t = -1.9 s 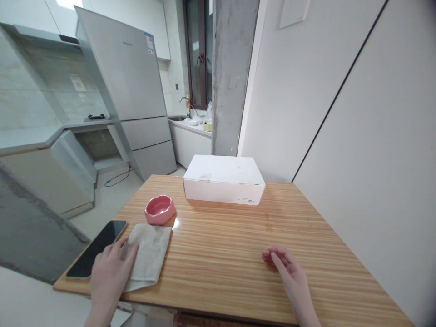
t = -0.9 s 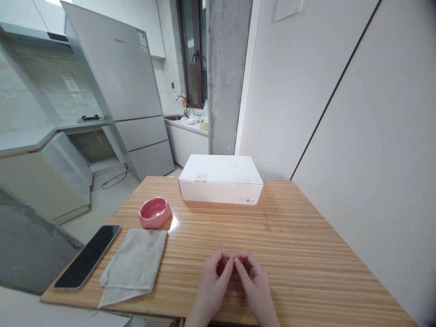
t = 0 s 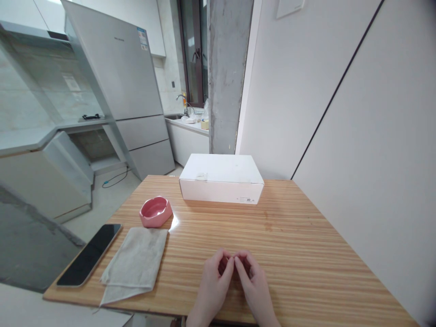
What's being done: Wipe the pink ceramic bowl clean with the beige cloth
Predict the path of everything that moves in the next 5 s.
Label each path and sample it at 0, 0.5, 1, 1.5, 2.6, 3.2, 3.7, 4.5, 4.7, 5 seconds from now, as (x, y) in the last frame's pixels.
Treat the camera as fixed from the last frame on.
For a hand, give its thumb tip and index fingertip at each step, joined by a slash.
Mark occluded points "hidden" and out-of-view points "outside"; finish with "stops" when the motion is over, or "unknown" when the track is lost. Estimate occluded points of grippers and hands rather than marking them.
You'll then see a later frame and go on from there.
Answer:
pink ceramic bowl: (156, 213) (156, 213) (156, 213) (156, 213) (156, 213) (156, 213) (157, 211) (227, 215) stops
left hand: (234, 257)/(237, 267) (234, 257)/(237, 267) (235, 257)/(238, 267) (235, 257)/(238, 267) (235, 257)/(237, 267) (164, 209)/(144, 193) (166, 212)/(153, 202) (236, 225)/(224, 202) stops

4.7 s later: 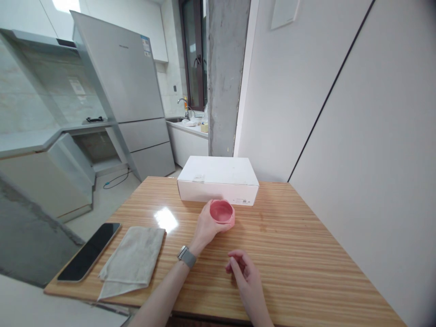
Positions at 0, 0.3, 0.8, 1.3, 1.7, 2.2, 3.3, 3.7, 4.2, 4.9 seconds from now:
beige cloth: (134, 260) (134, 260) (134, 260) (134, 260) (136, 260) (154, 266) (251, 259) (261, 233) (252, 217) (239, 204)
left hand: (231, 225)/(220, 203) (229, 225)/(220, 204) (229, 226)/(217, 201) (166, 223)/(161, 219) (136, 240)/(120, 248) (160, 241)/(157, 235) (217, 238)/(218, 234) (224, 229)/(209, 197) (227, 231)/(213, 200) (229, 230)/(218, 199)
right hand: (232, 258)/(230, 257) (232, 259)/(229, 257) (232, 259)/(229, 258) (231, 258)/(228, 258) (229, 259)/(226, 259) (229, 259)/(226, 259) (260, 246)/(252, 248) (269, 228)/(263, 223) (259, 212)/(253, 210) (242, 207)/(238, 207)

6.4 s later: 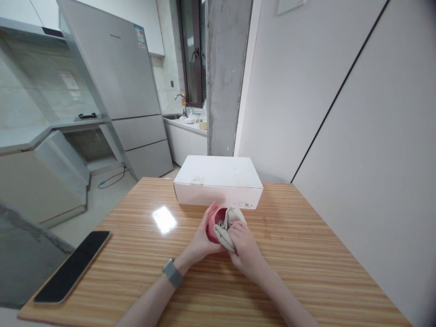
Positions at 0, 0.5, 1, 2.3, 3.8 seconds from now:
left hand: (229, 249)/(216, 205) (212, 213)/(225, 211) (215, 219)/(224, 212) unknown
right hand: (230, 245)/(222, 245) (231, 247)/(220, 244) (225, 249)/(216, 247) (219, 241)/(214, 225) (217, 242)/(212, 225)

